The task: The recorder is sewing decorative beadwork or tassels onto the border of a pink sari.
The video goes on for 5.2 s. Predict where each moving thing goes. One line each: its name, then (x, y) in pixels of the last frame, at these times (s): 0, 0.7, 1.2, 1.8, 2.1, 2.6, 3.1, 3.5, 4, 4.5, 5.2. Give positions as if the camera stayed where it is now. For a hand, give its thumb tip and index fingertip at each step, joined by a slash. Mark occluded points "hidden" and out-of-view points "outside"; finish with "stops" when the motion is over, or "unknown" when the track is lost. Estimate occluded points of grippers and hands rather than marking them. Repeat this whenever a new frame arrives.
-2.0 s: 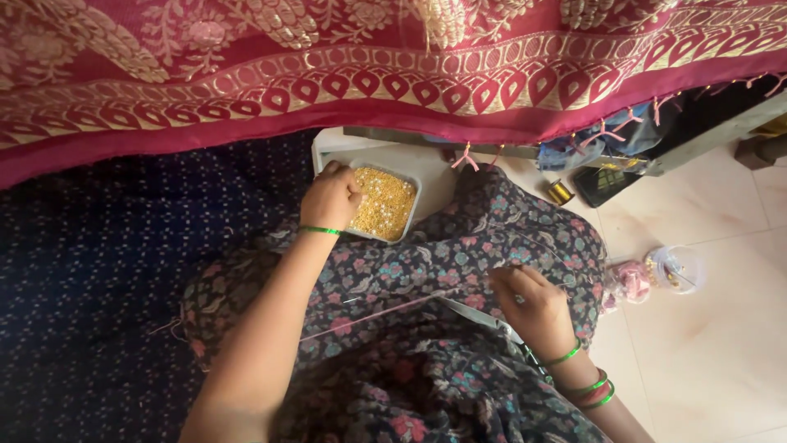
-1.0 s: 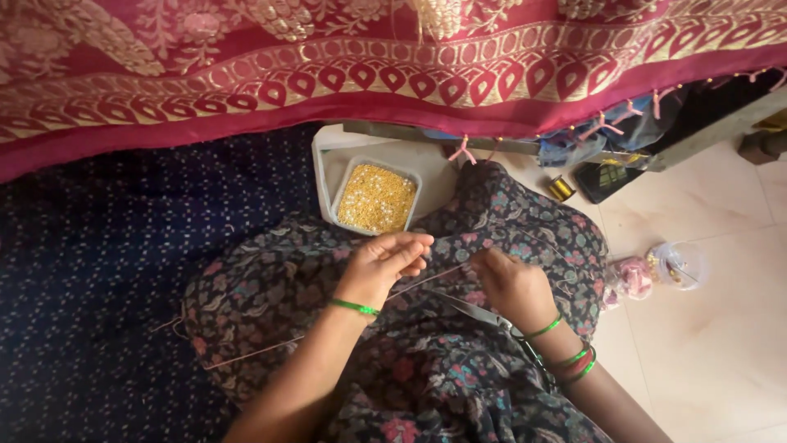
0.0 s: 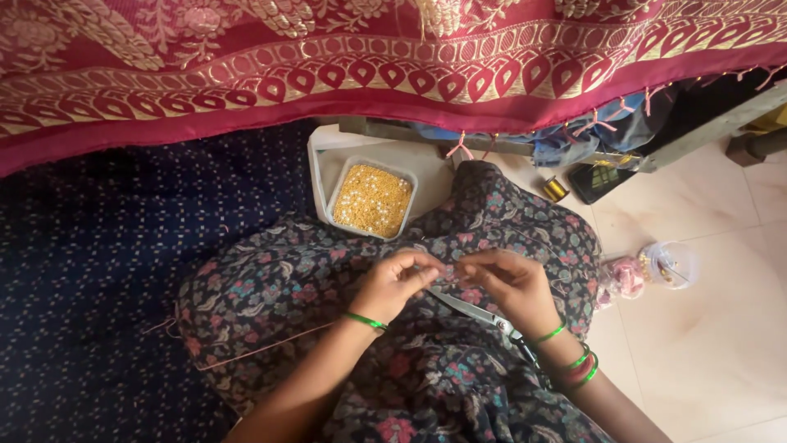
needle with pink thread: (448, 269) (447, 274) (448, 279) (444, 279) (444, 279) (444, 283) (499, 228) (466, 199) (445, 229) (468, 175) (461, 188)
pink sari with gold pattern: (390, 58) (390, 58) (390, 58) (390, 58) (390, 58) (390, 58) (390, 58) (375, 61) (363, 65) (370, 62) (368, 57)
left hand: (434, 273)/(440, 272) (430, 274)/(436, 264) (432, 273)/(438, 269) (433, 276)/(436, 270) (435, 278)/(436, 271) (439, 287)/(441, 281) (449, 257)/(449, 254) (443, 155)/(434, 173) (439, 181)/(442, 194) (450, 173)/(453, 187) (442, 161)/(451, 174)
right hand: (472, 272)/(462, 262) (463, 284)/(458, 271) (463, 291)/(458, 279) (461, 292)/(455, 279) (462, 291)/(454, 280) (450, 300)/(452, 272) (618, 187)/(610, 209) (546, 162)/(541, 151) (461, 190)/(455, 170) (479, 176)/(491, 168) (482, 223)/(478, 224)

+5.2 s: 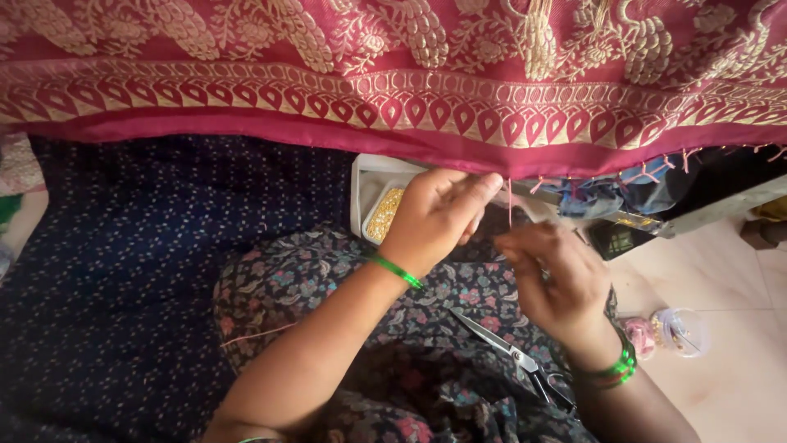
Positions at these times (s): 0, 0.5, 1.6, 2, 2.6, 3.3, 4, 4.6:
needle with pink thread: (510, 209) (560, 255) (549, 210) (551, 226) (505, 210) (505, 221) (501, 220) (482, 270)
pink sari with gold pattern: (457, 86) (479, 90) (457, 79) (477, 76) stops
left hand: (495, 183)/(499, 196) (490, 188)/(494, 195) (486, 197)/(496, 196) (492, 185)/(499, 184) (485, 248)/(486, 248) (490, 269)/(484, 267) (487, 250)/(489, 245) (428, 219)/(433, 224)
right hand: (525, 243)/(523, 242) (649, 335)/(649, 340) (605, 250)/(600, 249) (622, 272)/(613, 264) (566, 250)/(558, 241) (535, 264)/(517, 238) (512, 277)/(506, 267) (620, 304)/(624, 305)

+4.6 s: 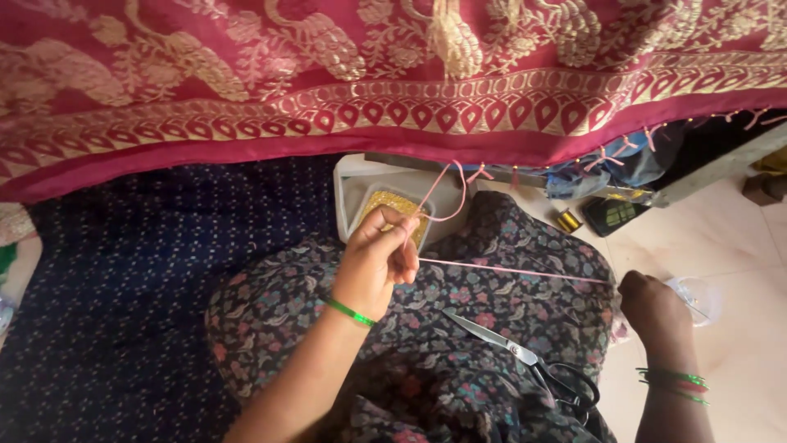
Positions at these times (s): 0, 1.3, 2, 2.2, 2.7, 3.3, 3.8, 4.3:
needle with pink thread: (473, 266) (466, 254) (473, 228) (475, 238) (460, 239) (474, 215) (472, 213) (475, 209)
pink sari with gold pattern: (393, 90) (393, 90) (410, 88) (402, 91) stops
left hand: (405, 224)/(410, 228) (435, 222)/(442, 203) (470, 210)/(471, 196) (461, 205)/(473, 184) (454, 209)/(450, 199) (460, 216)/(457, 207) (458, 221)/(452, 220) (451, 216)/(446, 217)
right hand: (622, 285)/(627, 286) (489, 200)/(493, 191) (489, 208)/(489, 197) (502, 211)/(488, 196) (475, 201)/(470, 175) (487, 209)/(483, 194) (493, 217)/(486, 213) (507, 210)/(493, 208)

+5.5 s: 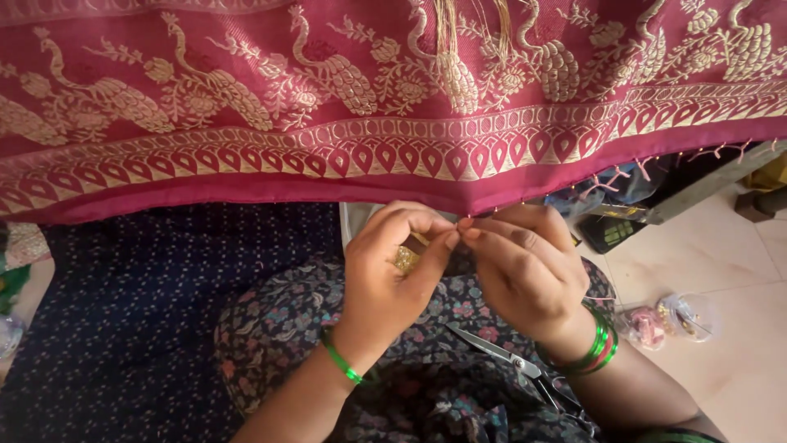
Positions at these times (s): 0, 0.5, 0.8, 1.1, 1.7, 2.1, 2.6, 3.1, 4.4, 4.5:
black-handled metal scissors: (523, 364) (523, 364) (523, 364) (523, 364) (523, 364) (527, 367) (555, 352) (513, 277) (518, 319) (518, 319)
needle with pink thread: (465, 228) (470, 240) (473, 238) (468, 236) (487, 222) (532, 235) (533, 238) (530, 243) (314, 298) (312, 310)
left hand: (452, 236)/(445, 230) (463, 237)/(454, 226) (465, 245)/(464, 237) (453, 242)/(449, 240) (434, 206)/(439, 205) (448, 196)/(447, 196) (452, 215)/(446, 214) (436, 227)/(427, 228) (115, 318)/(103, 317) (87, 356)/(79, 350)
right hand: (477, 227)/(477, 230) (485, 224)/(475, 210) (481, 249)/(478, 230) (491, 241)/(485, 237) (496, 252)/(486, 247) (564, 408)/(556, 382) (566, 402)/(566, 377) (515, 345)/(537, 311) (504, 289)/(500, 282) (520, 283)/(517, 276)

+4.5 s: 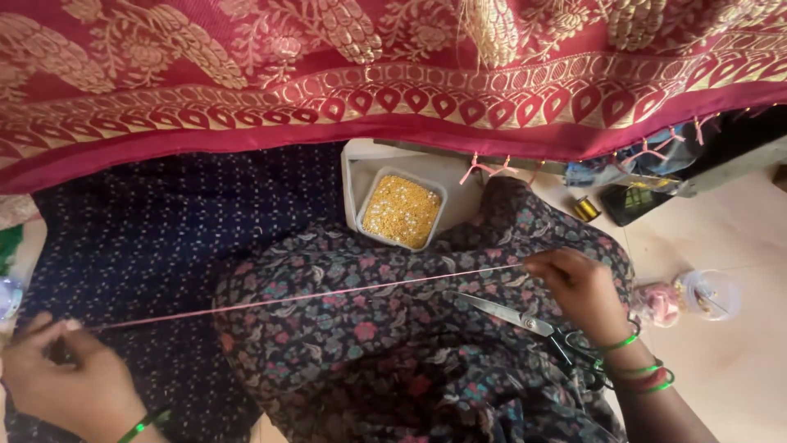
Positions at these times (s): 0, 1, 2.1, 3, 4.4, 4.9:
needle with pink thread: (307, 297) (391, 275) (401, 275) (403, 274) (399, 276) (398, 269)
left hand: (74, 340)/(64, 335) (380, 216)/(381, 215) (400, 224)/(409, 224) (390, 213)/(394, 212) (396, 206)/(384, 210) (415, 232)/(415, 226)
right hand: (533, 270)/(530, 263) (517, 280)/(516, 273) (509, 293)/(509, 287) (504, 298)/(505, 291) (501, 299)/(502, 292) (500, 287)/(498, 280)

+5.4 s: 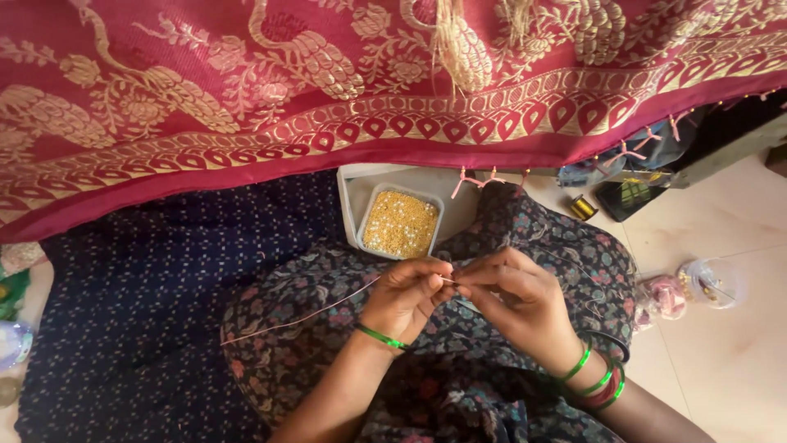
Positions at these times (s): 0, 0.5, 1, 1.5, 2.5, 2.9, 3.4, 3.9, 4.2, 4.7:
needle with pink thread: (350, 295) (351, 294) (488, 235) (269, 316) (263, 301) (258, 308) (422, 218) (520, 220) (534, 227) (527, 225)
pink sari with gold pattern: (392, 102) (392, 102) (392, 102) (376, 111) (380, 114) (366, 118) (367, 111) (353, 113) (369, 110) (363, 113)
left hand: (433, 279)/(439, 268) (436, 282)/(441, 273) (445, 256)/(447, 254) (414, 194)/(412, 214) (421, 206)/(421, 204) (406, 210)/(411, 207) (371, 198)/(389, 234) (405, 200)/(416, 191) (420, 190)/(429, 190) (415, 190)/(425, 189)
right hand: (466, 290)/(464, 280) (463, 294)/(461, 280) (679, 172)/(669, 181) (447, 198)/(445, 188) (445, 213)/(435, 212) (447, 226)/(434, 228) (438, 264)/(427, 256) (668, 278)/(667, 278) (691, 298)/(692, 299) (686, 300)/(687, 301)

